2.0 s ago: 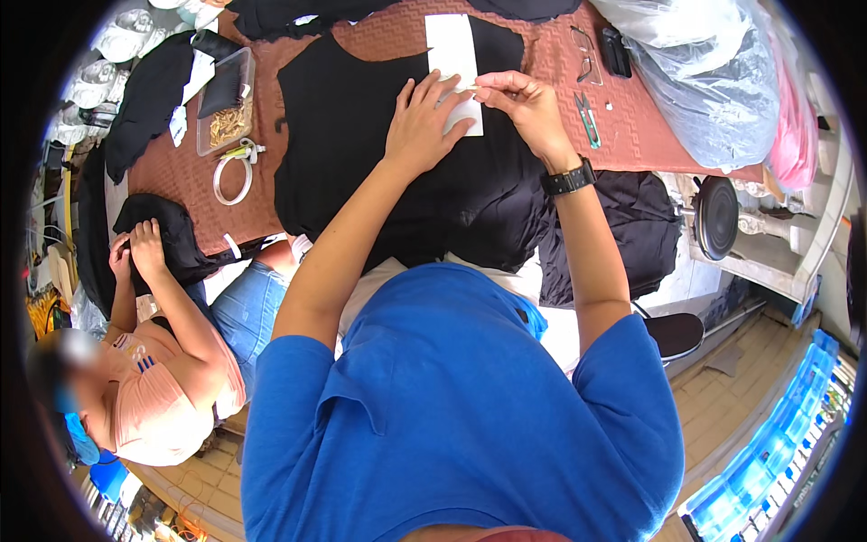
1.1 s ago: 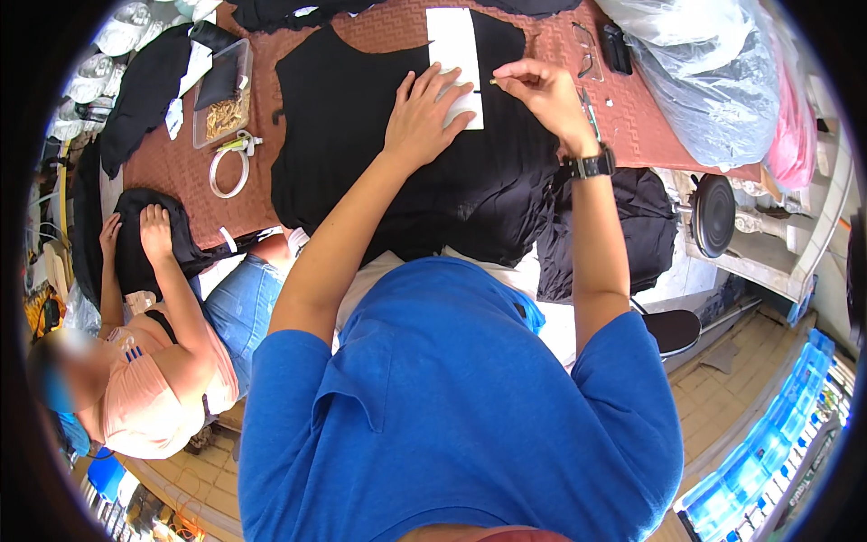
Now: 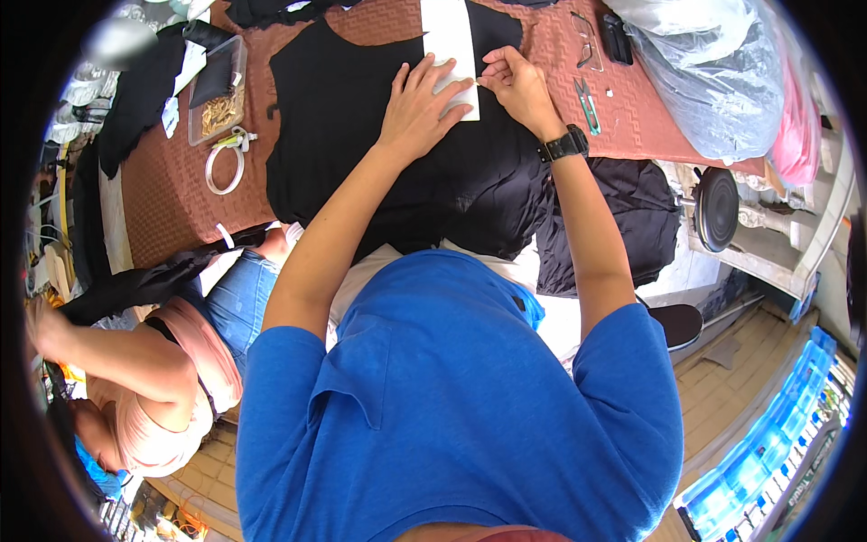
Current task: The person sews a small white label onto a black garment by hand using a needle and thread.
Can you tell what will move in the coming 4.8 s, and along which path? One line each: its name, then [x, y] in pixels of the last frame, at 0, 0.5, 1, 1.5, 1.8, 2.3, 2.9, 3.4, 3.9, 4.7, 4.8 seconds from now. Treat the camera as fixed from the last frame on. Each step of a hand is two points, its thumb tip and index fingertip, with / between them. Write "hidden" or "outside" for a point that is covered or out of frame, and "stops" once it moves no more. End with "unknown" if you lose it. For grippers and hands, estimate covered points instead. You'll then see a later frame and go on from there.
right hand: [483, 78]/[490, 62] [482, 76]/[488, 63] [482, 77]/[488, 64] [478, 68]/[483, 54] [276, 69]/[278, 51] [231, 73]/[232, 68] [486, 63]/[485, 57] [478, 75]/[477, 72] [485, 74]/[481, 59] [482, 73]/[478, 52] [483, 73]/[477, 52]

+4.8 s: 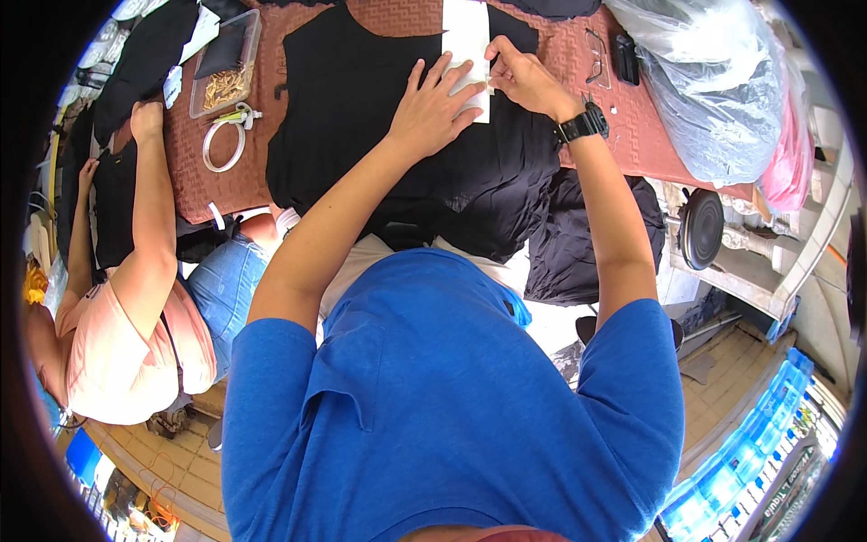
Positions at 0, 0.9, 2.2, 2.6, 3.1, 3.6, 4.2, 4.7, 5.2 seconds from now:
white paper template strip: [466, 57] [466, 57] outside [604, 6] stops
left hand: [478, 112]/[482, 84] [478, 112]/[482, 84] outside [529, 6]/outside [463, 91]/[488, 85] [486, 109]/[491, 91] [483, 109]/[488, 94] [485, 110]/[491, 94] [466, 89]/[480, 72]
right hand: [494, 77]/[491, 56] [509, 92]/[507, 74] [480, 115]/[485, 99] [475, 129]/[485, 113] [461, 150]/[478, 120] [493, 76]/[499, 71] [485, 81]/[499, 76] [485, 86]/[498, 77] [501, 51]/[509, 49]

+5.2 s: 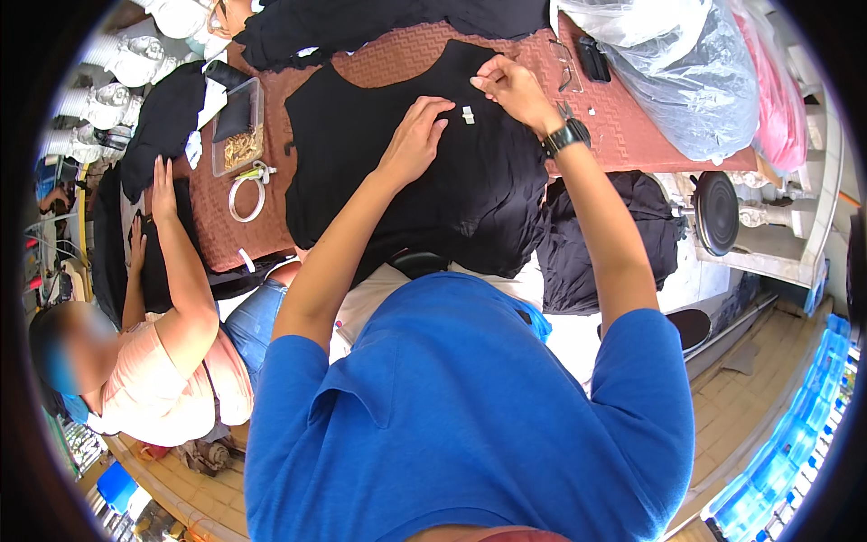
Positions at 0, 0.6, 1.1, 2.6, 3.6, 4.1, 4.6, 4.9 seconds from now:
sewing needle: hidden hidden hidden [469, 124] [427, 176] [408, 200] hidden hidden
left hand: [449, 124]/[458, 106] [475, 142]/[472, 122] [397, 114]/[402, 101] [448, 126]/[453, 128] [402, 248]/[403, 250] [403, 208]/[400, 199] [398, 209]/[396, 209] [405, 206]/[402, 207]
right hand: [474, 82]/[482, 78] [524, 133]/[527, 127] [527, 82]/[522, 62] [485, 107]/[479, 99] [459, 137]/[453, 144] [422, 193]/[419, 181] [561, 87]/[569, 85] [581, 80]/[583, 83]

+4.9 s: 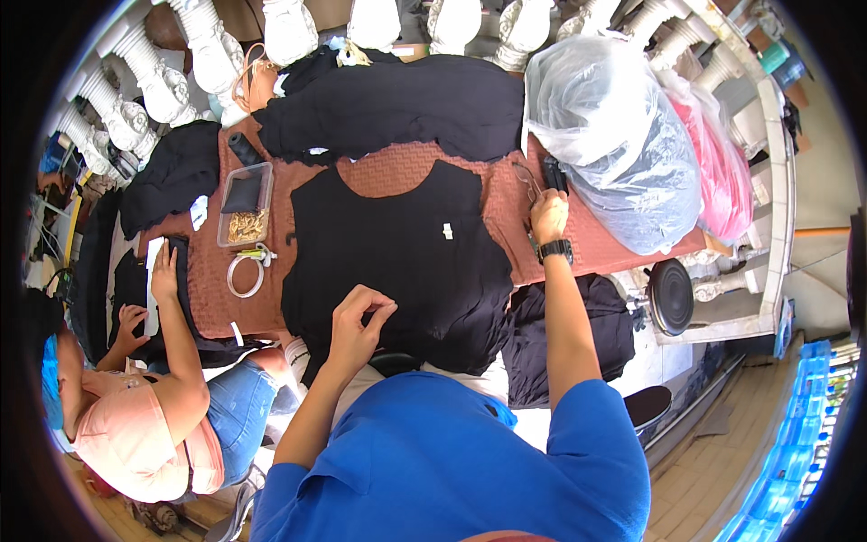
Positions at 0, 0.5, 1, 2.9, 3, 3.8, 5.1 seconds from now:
thin-framed eyeglasses: [528, 186] [434, 286] [376, 307] [557, 472] [564, 477] hidden hidden
black thread spool: [244, 149] [244, 149] [244, 149] hidden hidden [242, 144] [450, 266]
left hand: [392, 307]/[389, 307] [428, 310]/[425, 309] [314, 315]/[301, 325] [122, 487]/[100, 459] [123, 485]/[101, 456] [326, 316]/[324, 315] [411, 229]/[409, 225]
right hand: [541, 196]/[543, 199] [457, 281]/[458, 278] [447, 280]/[449, 279] [621, 494]/[638, 482] [621, 494]/[627, 474] [245, 144]/[242, 123] [468, 281]/[473, 257]

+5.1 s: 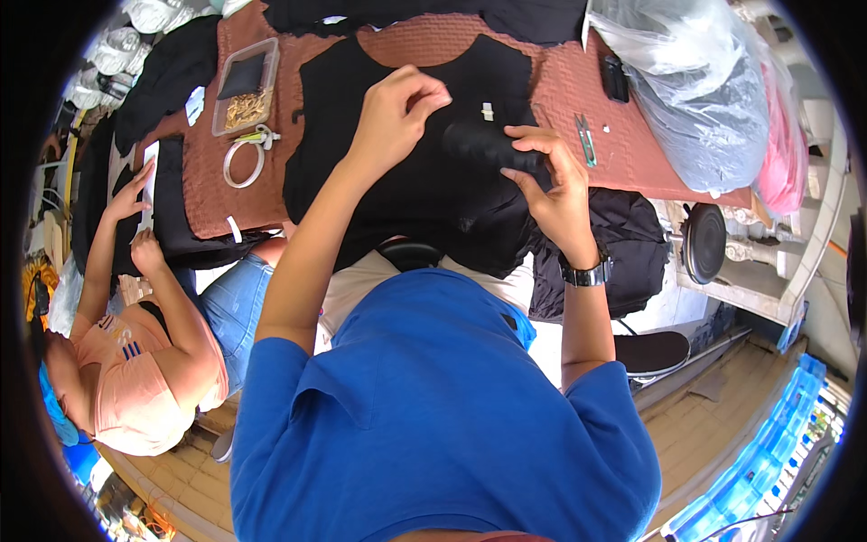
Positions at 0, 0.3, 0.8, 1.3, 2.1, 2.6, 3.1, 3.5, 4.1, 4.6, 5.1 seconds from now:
black thread spool: [493, 149] [596, 114] [572, 115] [583, 103] stops
sewing needle: hidden hidden hidden hidden [479, 77] [464, 86] [467, 81] [480, 79] [499, 75] stops
left hand: [447, 101]/[443, 97] [486, 101]/[482, 100] [555, 53]/[548, 48] [588, 34]/[585, 28] [476, 82]/[471, 63] [459, 88]/[458, 84] [470, 91]/[465, 86] [480, 93]/[477, 86] [498, 88]/[491, 82] stops
right hand: [512, 170]/[523, 142] [591, 128]/[617, 109] [564, 114]/[577, 83] [606, 47]/[597, 46] [528, 65]/[514, 68] [474, 94]/[469, 98] [480, 87]/[477, 76] [490, 92]/[491, 86] [510, 91]/[509, 80] stops

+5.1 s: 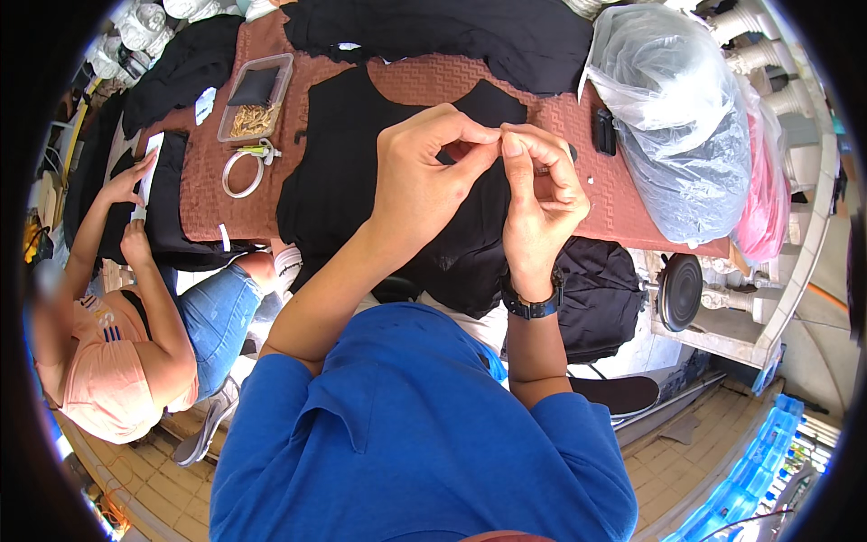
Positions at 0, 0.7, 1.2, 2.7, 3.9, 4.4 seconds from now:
sewing needle: [501, 130] [506, 134] [509, 137] [484, 178] [507, 172] [507, 155]
left hand: [494, 143]/[492, 136] [502, 148]/[498, 139] [505, 150]/[502, 142] [481, 180]/[480, 181] [499, 177]/[506, 177] [493, 157]/[498, 160]
right hand: [508, 147]/[508, 137] [515, 149]/[513, 140] [520, 150]/[516, 142] [504, 185]/[501, 174] [509, 179]/[509, 167] [565, 182]/[579, 181]

